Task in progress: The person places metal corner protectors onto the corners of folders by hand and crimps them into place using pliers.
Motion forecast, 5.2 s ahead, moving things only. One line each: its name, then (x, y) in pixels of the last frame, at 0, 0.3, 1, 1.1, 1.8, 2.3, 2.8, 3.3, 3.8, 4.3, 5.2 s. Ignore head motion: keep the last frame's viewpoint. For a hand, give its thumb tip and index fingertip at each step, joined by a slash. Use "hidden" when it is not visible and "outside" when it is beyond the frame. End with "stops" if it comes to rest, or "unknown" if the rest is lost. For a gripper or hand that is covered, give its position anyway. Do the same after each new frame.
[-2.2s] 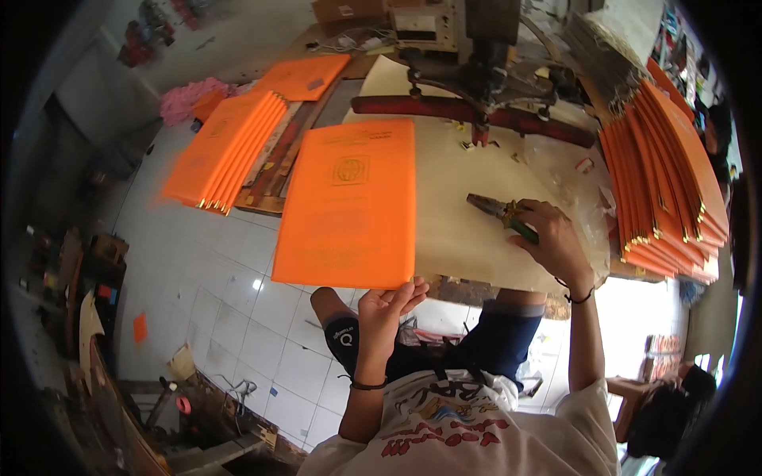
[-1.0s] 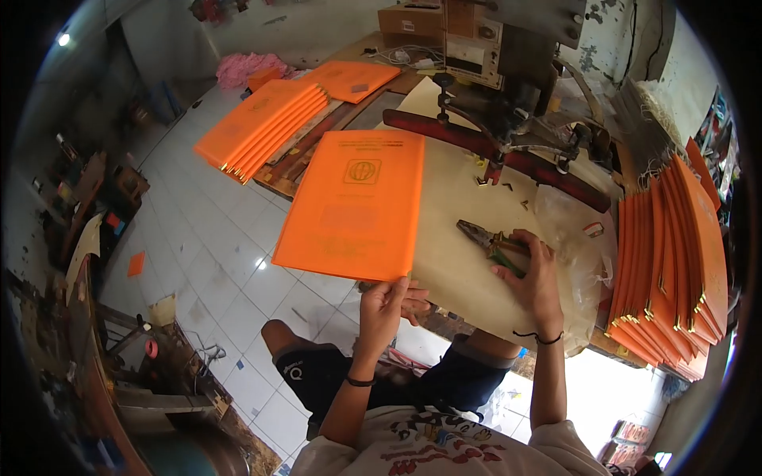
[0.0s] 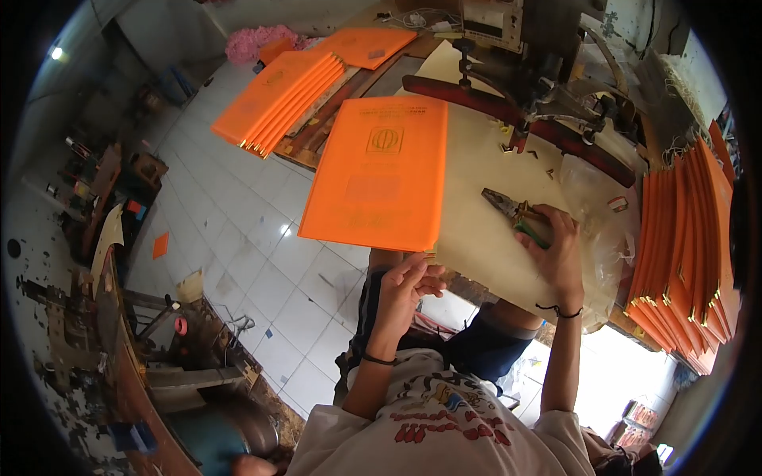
orange folder with gold print: (379, 169) (375, 177) (375, 177) (375, 177) (385, 168) (383, 165) (386, 162) (391, 164) (394, 161) (389, 161) (386, 157)
gold metal corner protector: (431, 255) (431, 255) (431, 255) (431, 255) hidden hidden (432, 247) (434, 243) (433, 232) stops
left hand: (419, 262)/(431, 253) (370, 261)/(380, 248) (390, 278)/(377, 256) (427, 275)/(423, 245) (430, 255)/(438, 248) (424, 249)/(431, 240) (426, 251)/(433, 237) (429, 251)/(435, 233) (429, 237)/(432, 222) (426, 239)/(429, 222) (425, 238)/(424, 222)
right hand: (524, 237)/(539, 210) (523, 236)/(538, 211) (524, 237)/(539, 211) (524, 237)/(538, 211) (527, 237)/(539, 210) (458, 275)/(455, 260) (440, 246)/(423, 243) (444, 245)/(431, 243) (442, 245)/(433, 243) (426, 255)/(432, 244) (421, 245)/(428, 233)

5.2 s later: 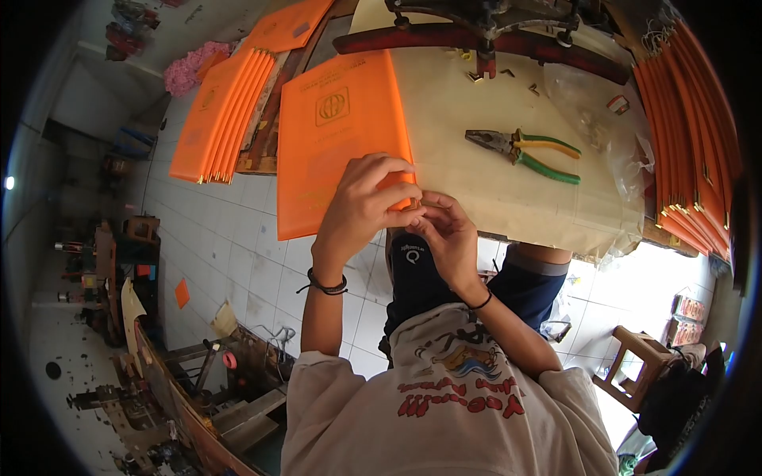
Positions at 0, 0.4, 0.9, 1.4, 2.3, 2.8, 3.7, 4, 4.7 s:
orange folder with gold print: (341, 138) (344, 138) (344, 139) (342, 139) (334, 143) (325, 136) (317, 134) (315, 139) (318, 130)
gold metal corner protector: (419, 206) (419, 208) (418, 209) (424, 195) (422, 191) (417, 177) (418, 155) (411, 149) (412, 150)
left hand: (417, 212)/(409, 196) (417, 216)/(421, 195) (378, 226)/(368, 174) (383, 215)/(370, 173) (380, 212)/(366, 169) (381, 198)/(362, 159) (368, 185)/(352, 173) (376, 190)/(395, 170) (361, 138)/(393, 116)
right hand: (417, 217)/(420, 200) (416, 221)/(418, 198) (414, 218)/(419, 200) (419, 203)/(421, 189) (426, 207)/(430, 190) (415, 190)/(431, 174) (406, 169)/(413, 143) (402, 162)/(402, 143) (408, 160)/(412, 139)

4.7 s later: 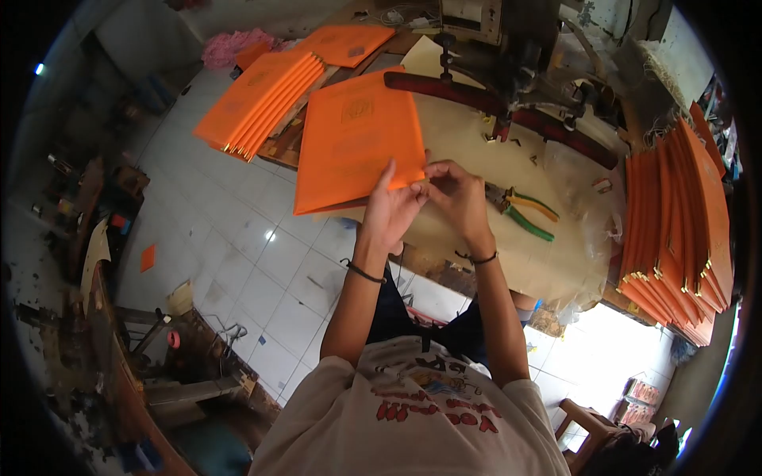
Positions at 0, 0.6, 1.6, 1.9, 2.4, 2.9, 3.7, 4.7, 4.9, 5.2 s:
pliers with green and yellow handles: (506, 201) (506, 201) (519, 203) (460, 243) (446, 247) (445, 248) (445, 244) (451, 237) (452, 238) (446, 242)
left hand: (390, 157)/(418, 149) (396, 160)/(416, 149) (401, 164)/(424, 160) (400, 163)/(425, 163) (401, 163)/(428, 173) (404, 168)/(427, 176) (402, 167)/(429, 172) stops
right hand: (420, 187)/(428, 171) (417, 191)/(429, 176) (509, 211)/(532, 206) (450, 260)/(444, 274) (426, 284)/(418, 261) (427, 287)/(420, 261) (417, 290)/(423, 254) (430, 280)/(429, 249) (432, 282)/(435, 251) (426, 284)/(429, 262)

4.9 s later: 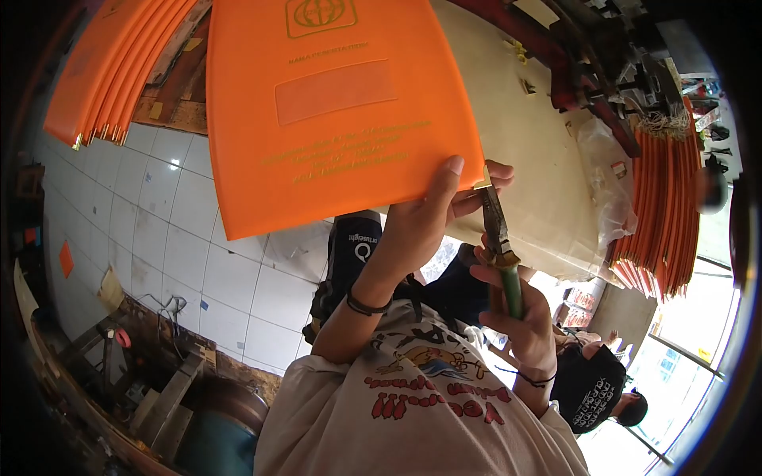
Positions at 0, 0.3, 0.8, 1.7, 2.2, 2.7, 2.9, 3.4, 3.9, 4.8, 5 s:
pliers with green and yellow handles: (504, 256) (499, 264) (540, 270) (509, 273) (488, 257) (492, 255) (496, 255) (494, 257) (492, 258) (487, 255) (484, 254)
right hand: (484, 322)/(477, 271) (478, 326)/(475, 292) (516, 299)/(513, 282) (493, 302)/(485, 292) (486, 300)/(465, 283) (473, 312)/(465, 276) (473, 313)/(467, 276) (476, 307)/(471, 275) (476, 307)/(479, 265) (467, 274)/(463, 270) (469, 281)/(464, 273)

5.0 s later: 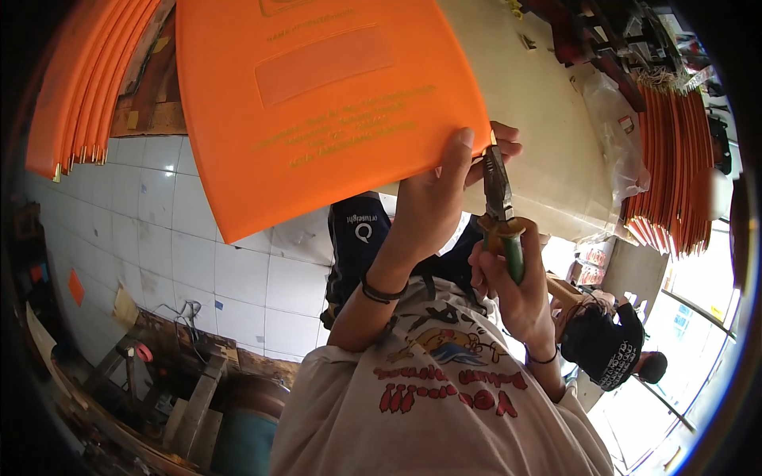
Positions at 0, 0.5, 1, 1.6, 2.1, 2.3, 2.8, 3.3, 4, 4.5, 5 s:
orange folder with gold print: (324, 62) (323, 61) (323, 61) (323, 63) (324, 66) (319, 64) (324, 109) (313, 109) (320, 115) (316, 112) (310, 118)
pliers with green and yellow handles: (504, 223) (503, 230) (501, 227) (501, 224) (496, 226) (498, 261) (552, 257) (463, 292) (440, 294) (425, 293) (424, 294)
gold metal corner protector: (492, 140) (497, 147) (496, 145) (492, 145) (496, 151) (493, 158) (383, 285) (341, 278) (349, 267) stops
left hand: (463, 124)/(498, 130) (467, 126)/(495, 120) (469, 124)/(496, 121) (466, 127)/(496, 124) (471, 130)/(492, 119) (467, 135)/(489, 122) (364, 257)/(392, 255) (307, 257)/(332, 229) (364, 277)/(316, 227) (351, 272)/(323, 228) (347, 273)/(304, 228)
right hand: (490, 253)/(484, 244) (489, 292)/(474, 251) (487, 270)/(484, 245) (481, 244)/(478, 240) (482, 281)/(474, 247) (493, 316)/(480, 283) (547, 307)/(526, 285) (475, 343)/(443, 324) (460, 342)/(424, 296) (452, 334)/(415, 294) (447, 338)/(406, 307)

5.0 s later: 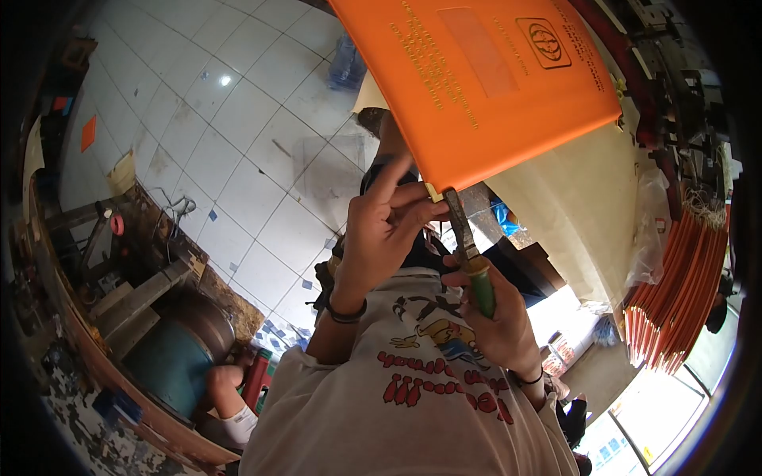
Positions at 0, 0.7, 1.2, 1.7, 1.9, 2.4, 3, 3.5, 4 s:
left hand: (428, 199)/(413, 141) (436, 207)/(419, 137) (440, 207)/(423, 137) (433, 204)/(424, 133) (433, 204)/(423, 133) (434, 203)/(429, 132) (431, 198)/(428, 136) (431, 201)/(430, 132) (434, 201)/(440, 136)
right hand: (474, 312)/(452, 264) (470, 296)/(465, 266) (451, 275)/(458, 258) (473, 297)/(466, 285) (482, 311)/(461, 284) (467, 304)/(456, 277) (459, 277)/(463, 266) (476, 307)/(457, 281) (478, 308)/(457, 266)

